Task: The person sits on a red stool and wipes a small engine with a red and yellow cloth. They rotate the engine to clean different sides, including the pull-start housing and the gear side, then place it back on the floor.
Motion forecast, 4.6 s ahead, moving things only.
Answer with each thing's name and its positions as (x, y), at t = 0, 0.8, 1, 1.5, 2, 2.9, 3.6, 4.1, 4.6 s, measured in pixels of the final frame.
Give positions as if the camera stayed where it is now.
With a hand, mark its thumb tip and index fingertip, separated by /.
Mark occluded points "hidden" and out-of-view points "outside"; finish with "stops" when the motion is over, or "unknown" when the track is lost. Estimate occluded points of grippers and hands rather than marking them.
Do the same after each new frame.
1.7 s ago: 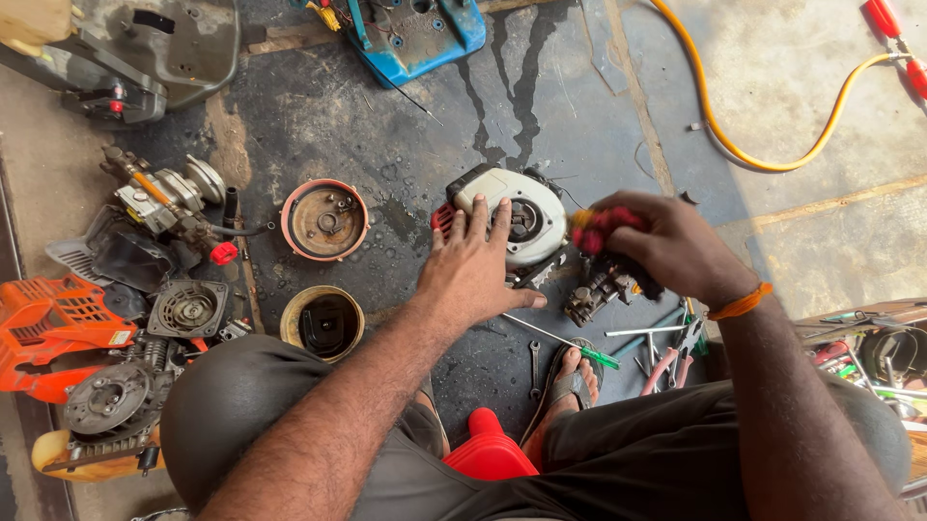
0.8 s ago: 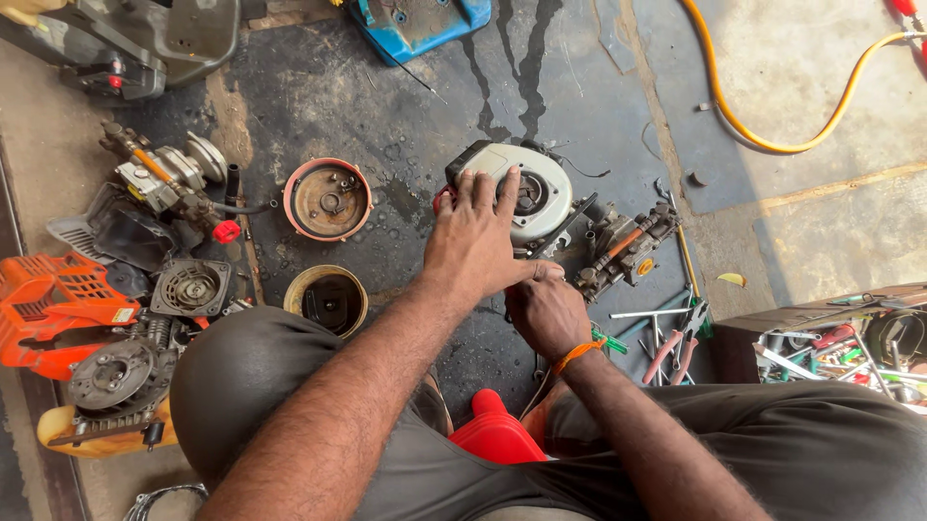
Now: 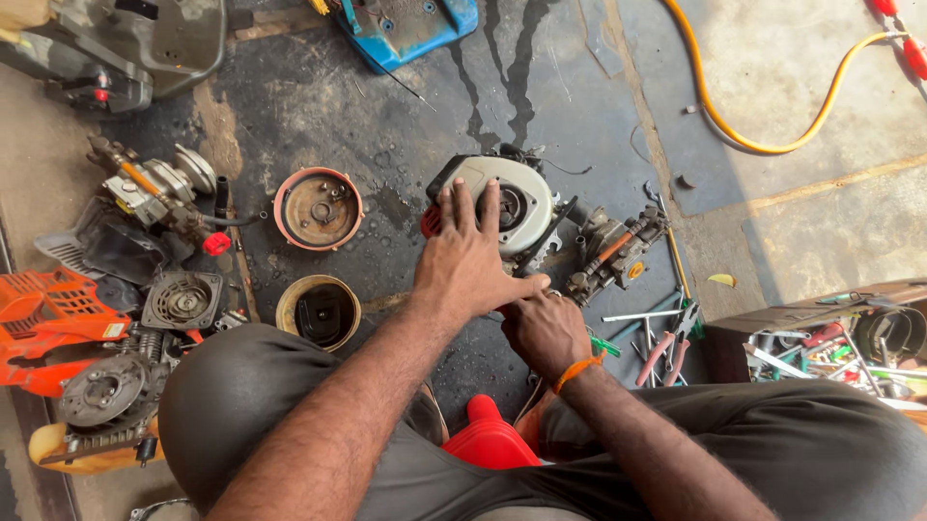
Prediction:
red and yellow cloth: (507, 310) (538, 304) (533, 306) (497, 347) (478, 312) (451, 308) (448, 302) (482, 290) (516, 279)
left hand: (540, 284)/(483, 178) (545, 285)/(486, 181) (546, 288)/(485, 183) (547, 295)/(495, 183) (534, 261)/(486, 170) (527, 244)/(470, 155) (516, 251)/(462, 166) (527, 248)/(469, 164) (511, 253)/(475, 163)
right hand: (512, 316)/(510, 304) (526, 306)/(536, 299) (514, 308)/(534, 305) (472, 324)/(466, 304) (464, 327)/(473, 299) (428, 307)/(437, 286) (430, 310)/(449, 283) (453, 304)/(458, 290) (510, 271)/(514, 255)

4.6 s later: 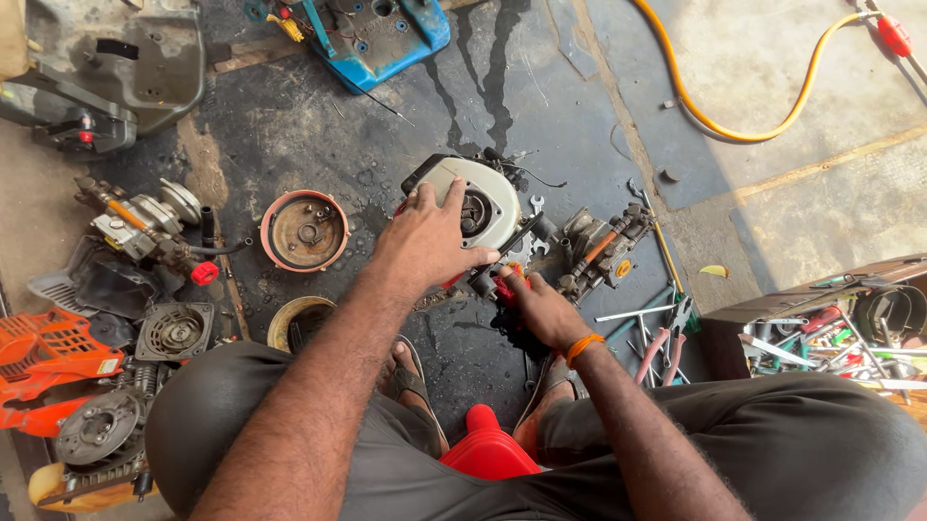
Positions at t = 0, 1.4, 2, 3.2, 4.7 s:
red and yellow cloth: (507, 287) (528, 258) (558, 292) (518, 263) (509, 272)
left hand: (496, 262)/(454, 176) (481, 275)/(439, 177) (485, 272)/(440, 175) (498, 276)/(449, 176) (498, 284)/(450, 172)
right hand: (500, 280)/(504, 263) (521, 251)/(543, 248) (500, 295)/(502, 283) (501, 250)/(512, 240) (498, 287)/(504, 267)

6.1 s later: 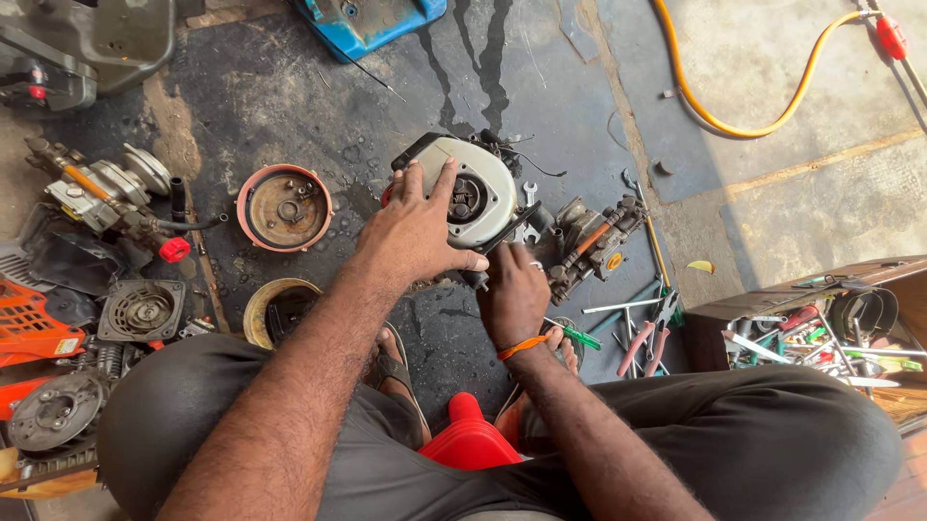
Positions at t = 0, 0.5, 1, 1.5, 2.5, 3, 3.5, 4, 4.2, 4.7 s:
red and yellow cloth: hidden (529, 281) (505, 276) (481, 270) (511, 225) (515, 254) (526, 239) (521, 228) (482, 231) (587, 244)
left hand: (483, 271)/(445, 157) (482, 272)/(444, 159) (472, 269)/(439, 155) (471, 265)/(439, 155) (499, 268)/(457, 160) (495, 274)/(475, 157) (495, 265)/(476, 160) (466, 233)/(478, 147) (461, 235)/(475, 143) (490, 260)/(466, 142)
right hand: (486, 279)/(497, 260) (488, 285)/(490, 256) (484, 266)/(492, 256) (487, 247)/(500, 226) (522, 204)/(522, 186) (521, 240)/(523, 232) (544, 205)/(549, 195) (549, 187)/(558, 183) (485, 240)/(492, 238) (587, 199)/(568, 215)

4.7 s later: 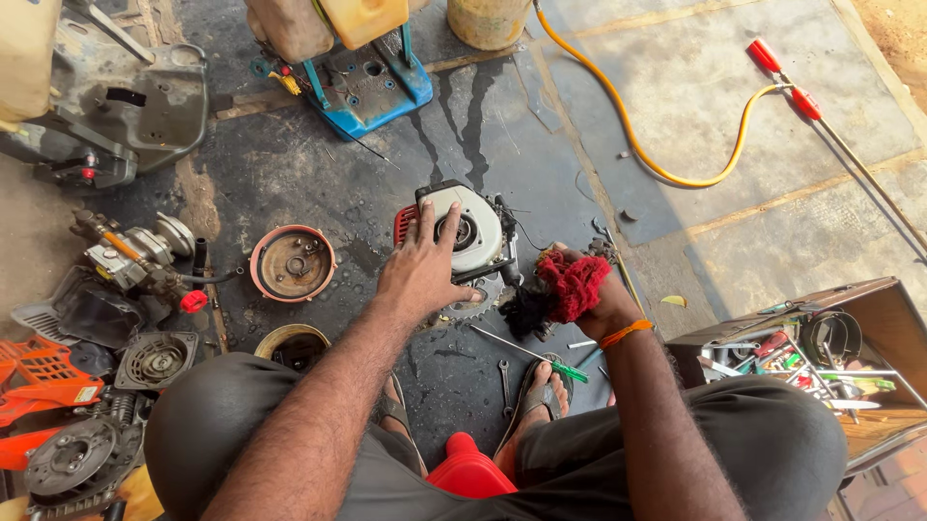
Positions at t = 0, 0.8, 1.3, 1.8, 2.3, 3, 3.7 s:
small engine with white and red housing: (455, 234) (456, 236) (448, 235) (448, 235) (455, 234) (434, 217) (460, 247)
red and yellow cloth: (568, 285) (544, 353) (518, 286) (536, 257) (546, 238) (481, 228) (497, 241)
left hand: (480, 303)/(453, 200) (487, 229)/(441, 190) (524, 214)/(534, 244) (520, 211)/(537, 210) (532, 270)/(457, 208) (460, 245)/(390, 193) (451, 279)/(412, 247)
right hand: (564, 245)/(548, 260) (498, 312)/(508, 335) (528, 232)/(543, 207) (530, 210)/(550, 191) (574, 216)/(555, 224) (489, 205)/(473, 200) (506, 203)/(493, 197)

